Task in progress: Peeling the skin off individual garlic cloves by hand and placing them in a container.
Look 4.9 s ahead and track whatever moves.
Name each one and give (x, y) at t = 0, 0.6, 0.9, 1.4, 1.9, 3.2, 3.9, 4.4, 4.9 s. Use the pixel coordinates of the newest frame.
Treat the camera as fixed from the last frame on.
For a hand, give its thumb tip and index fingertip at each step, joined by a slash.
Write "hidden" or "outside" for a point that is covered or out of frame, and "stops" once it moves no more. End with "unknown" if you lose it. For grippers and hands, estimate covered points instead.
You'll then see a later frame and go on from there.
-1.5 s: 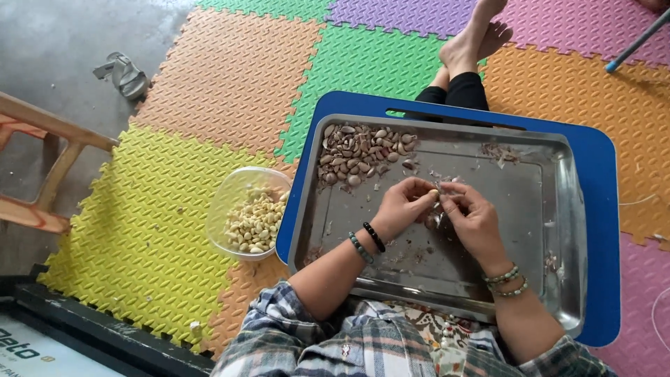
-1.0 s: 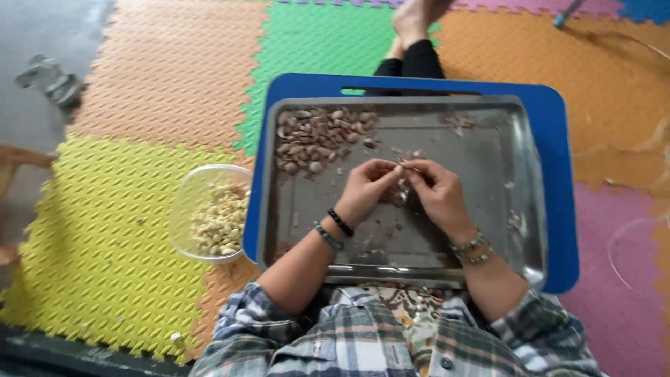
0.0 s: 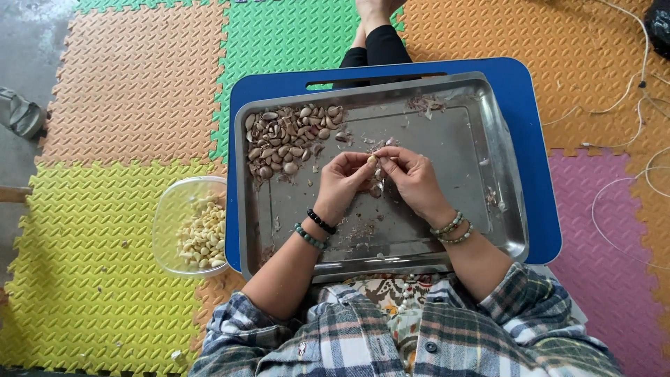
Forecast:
small garlic clove: (373, 160) (371, 158) (363, 151) (349, 146) (367, 159) (369, 165) (370, 155) stops
left hand: (374, 162)/(369, 159) (370, 161)/(368, 155) (361, 154)/(362, 148) (346, 148)/(349, 142) (370, 162)/(369, 155) (373, 169)/(369, 165) (369, 159)/(369, 155) (366, 158)/(363, 151) (372, 162)/(365, 156)
right hand: (382, 157)/(376, 155) (389, 153)/(384, 152) (384, 157)/(376, 153) (394, 150)/(385, 144) (376, 161)/(373, 151) (379, 169)/(371, 163) (383, 156)/(375, 150) stops

